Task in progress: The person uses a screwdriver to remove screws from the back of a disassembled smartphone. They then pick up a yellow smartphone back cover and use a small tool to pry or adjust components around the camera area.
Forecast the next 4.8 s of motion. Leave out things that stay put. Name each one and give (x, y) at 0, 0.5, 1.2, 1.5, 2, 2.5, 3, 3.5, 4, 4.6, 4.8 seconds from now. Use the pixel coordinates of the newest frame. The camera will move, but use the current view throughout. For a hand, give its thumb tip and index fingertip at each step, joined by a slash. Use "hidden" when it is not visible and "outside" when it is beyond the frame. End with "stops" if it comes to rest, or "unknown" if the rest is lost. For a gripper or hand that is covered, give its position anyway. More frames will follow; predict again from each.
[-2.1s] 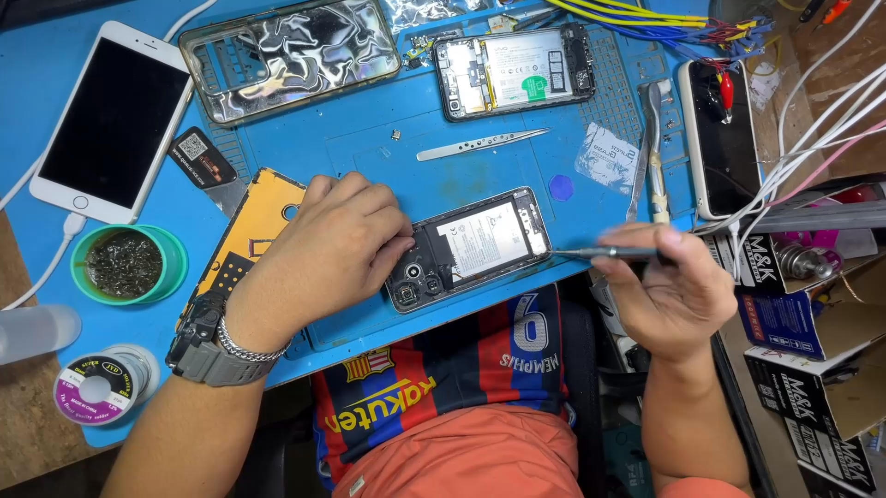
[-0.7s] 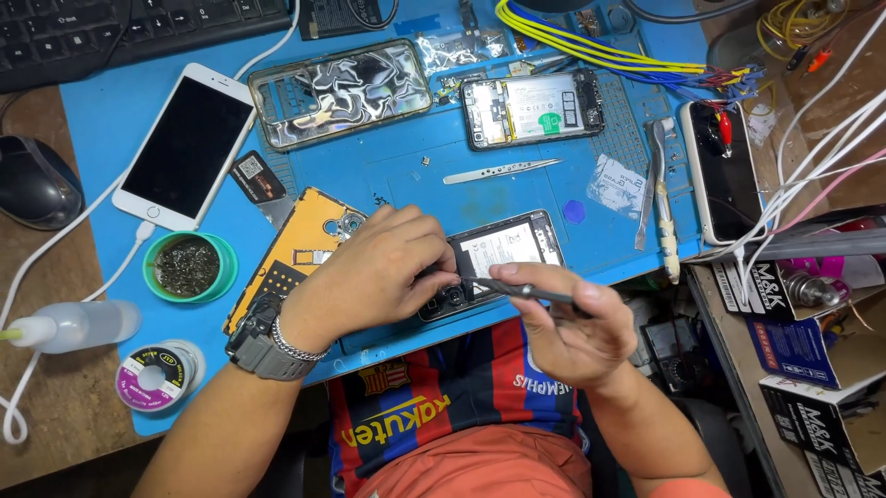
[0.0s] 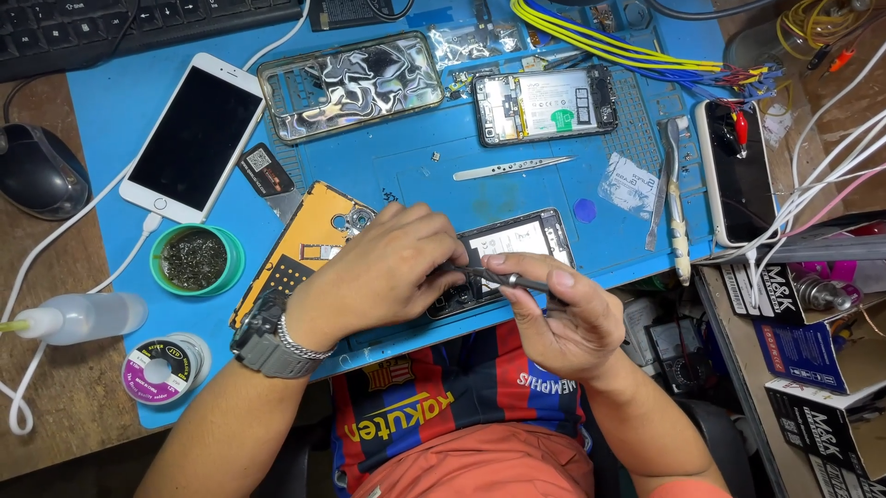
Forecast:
black precision screwdriver: (512, 279) (641, 273) (639, 272) (625, 282) (623, 275) (617, 274) (616, 276) (621, 276) (616, 276) (643, 263) (597, 252)
left hand: (457, 279)/(455, 268) (400, 207)/(395, 195) (402, 190)/(402, 187) (404, 193)/(400, 193) (418, 212)/(402, 212) (433, 255)/(427, 254) (433, 254)/(425, 256) (434, 254)/(424, 257) (434, 254)/(424, 258) (428, 235)/(434, 238) (439, 237)/(432, 244)
right hand: (509, 293)/(551, 265) (628, 286)/(704, 256) (631, 288)/(695, 252) (635, 295)/(659, 278) (626, 289)/(654, 261) (623, 290)/(651, 260) (617, 295)/(650, 272) (623, 283)/(657, 265) (600, 282)/(656, 263) (633, 273)/(696, 243) (586, 265)/(667, 248)

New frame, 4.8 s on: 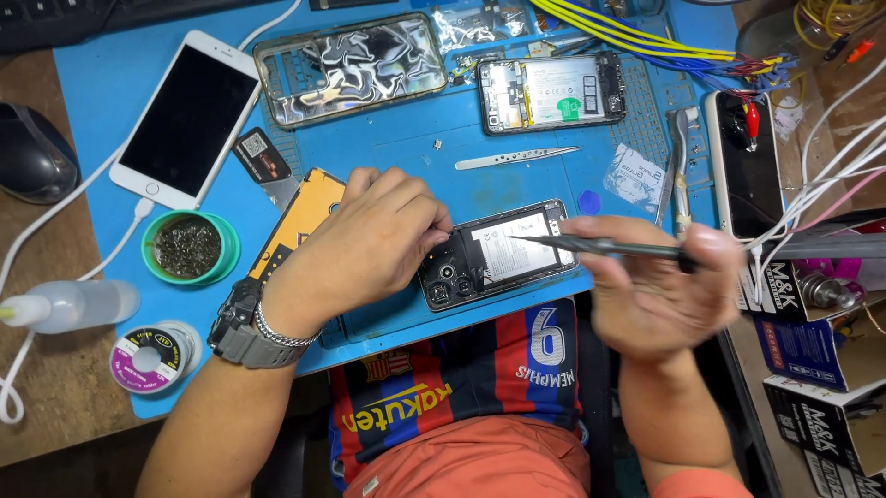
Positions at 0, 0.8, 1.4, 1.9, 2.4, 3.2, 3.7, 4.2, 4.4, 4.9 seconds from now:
black precision screwdriver: (605, 246) (484, 220) (504, 212) (484, 221) (471, 234) (487, 226) (484, 221) (505, 220) (504, 219) (508, 213)
left hand: (441, 228)/(434, 235) (435, 225)/(423, 230) (394, 188)/(382, 174) (381, 175)/(377, 177) (382, 179)/(378, 182) (423, 206)/(416, 210) (438, 243)/(426, 243) (450, 244)/(433, 239) (449, 243)/(436, 238) (393, 195)/(396, 179)
right hand: (592, 260)/(679, 244) (479, 238)/(522, 198) (496, 226)/(527, 173) (494, 229)/(491, 189) (467, 242)/(458, 219) (488, 228)/(496, 193) (477, 226)/(483, 187) (496, 238)/(542, 181) (492, 238)/(538, 179) (501, 226)/(530, 169)

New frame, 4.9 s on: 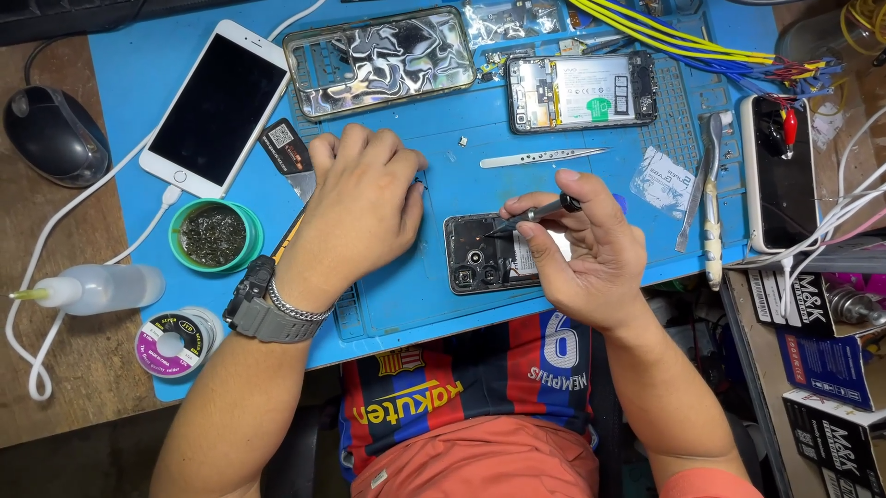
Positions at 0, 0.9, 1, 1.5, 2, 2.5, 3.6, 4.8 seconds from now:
black precision screwdriver: (533, 213) (508, 240) (506, 238) (511, 234) (533, 225) (524, 227) (527, 267) (527, 268)
left hand: (415, 191)/(418, 174) (440, 202)/(434, 206) (447, 216)/(446, 217) (460, 241)/(465, 233) (466, 245)/(472, 237) (459, 244)/(481, 226) (438, 198)/(443, 194) (467, 246)/(475, 236)
right hand: (525, 226)/(559, 169) (512, 248)/(507, 227) (501, 243)/(504, 221) (501, 241)/(507, 208) (524, 236)/(576, 181) (514, 240)/(561, 190) (541, 272)/(543, 258) (522, 279)/(539, 255)

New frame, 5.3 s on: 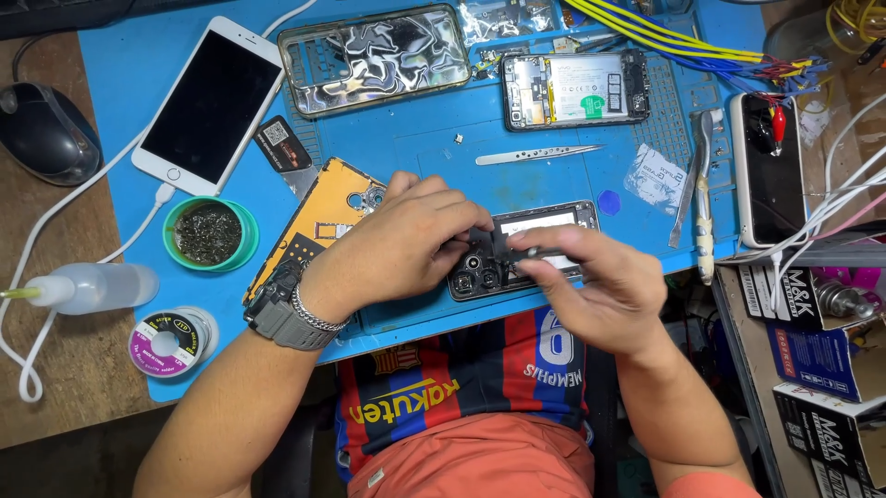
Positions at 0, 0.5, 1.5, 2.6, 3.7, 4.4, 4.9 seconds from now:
black precision screwdriver: (532, 252) (536, 249) (537, 298) (536, 299) (531, 297) (530, 299) (560, 278)
left hand: (462, 251)/(478, 236) (470, 258)/(499, 237) (403, 181)/(404, 172) (407, 189)/(403, 192) (403, 188)/(403, 189) (412, 177)/(403, 185) (440, 191)/(420, 197)
right hand: (530, 263)/(537, 237) (528, 263)/(573, 215) (544, 318)/(545, 313) (537, 315)/(539, 303) (537, 313)/(536, 299) (531, 312)/(531, 303) (554, 292)/(604, 251)

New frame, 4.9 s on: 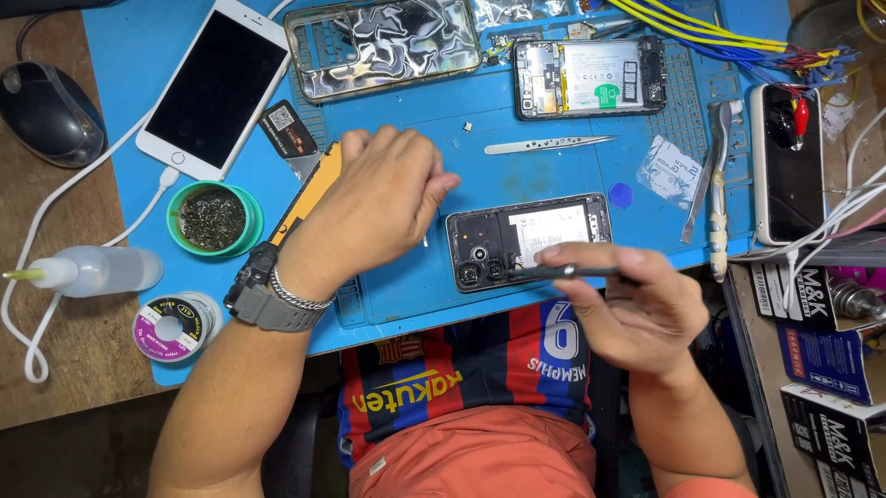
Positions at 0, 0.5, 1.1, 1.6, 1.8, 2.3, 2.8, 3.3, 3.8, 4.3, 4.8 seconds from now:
black precision screwdriver: (569, 271) (559, 226) (519, 209) (508, 198) (498, 204) (491, 211) (488, 215) (482, 212) (513, 206) (522, 204) (479, 229)
left hand: (447, 180)/(427, 186) (477, 222)/(459, 216) (467, 219)/(459, 202) (403, 177)/(408, 169) (415, 182)/(413, 177) (417, 188)/(419, 189) (433, 170)/(418, 178) (445, 205)/(430, 205) (459, 222)/(442, 217) (444, 223)/(446, 203) (407, 189)/(412, 184)
right hand: (562, 286)/(617, 244) (543, 248)/(633, 211) (514, 229)/(567, 178) (504, 210)/(535, 153) (485, 211)/(507, 168) (490, 208)/(497, 173) (489, 213)/(488, 185) (478, 215)/(478, 184) (505, 219)/(552, 169) (507, 218)/(549, 159) (475, 238)/(479, 197)

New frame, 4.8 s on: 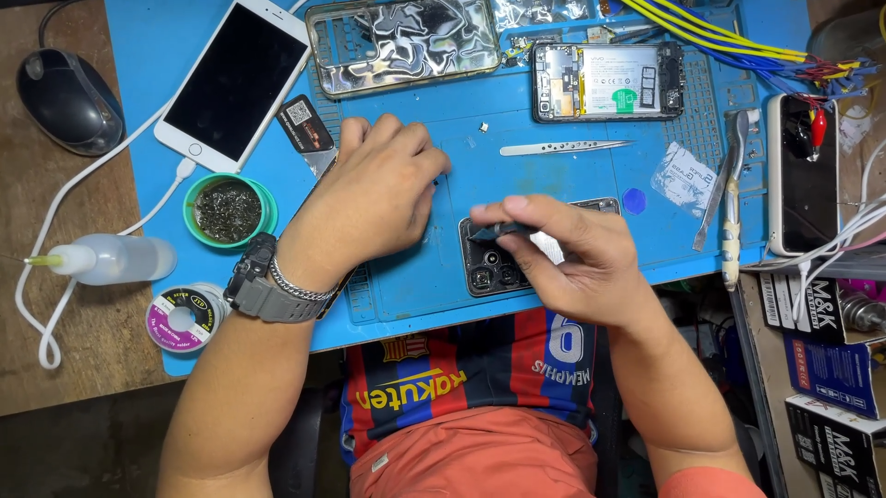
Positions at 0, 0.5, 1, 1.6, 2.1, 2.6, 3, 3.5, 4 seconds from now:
black precision screwdriver: (498, 230) (493, 241) (488, 234) (497, 226) (544, 209) (543, 210) (552, 207) (515, 234) (494, 263)
left hand: (423, 188)/(428, 183) (437, 180)/(427, 188) (434, 177)/(423, 183) (443, 185)/(449, 176) (459, 229)/(477, 215) (472, 229)/(485, 220) (467, 228)/(489, 224) (416, 176)/(445, 166) (426, 181)/(418, 177)
right hand: (493, 238)/(501, 198) (486, 248)/(483, 225) (492, 243)/(489, 214) (490, 233)/(498, 194) (536, 226)/(589, 166) (532, 227)/(596, 171) (544, 227)/(611, 172) (517, 244)/(543, 189) (503, 268)/(507, 250)

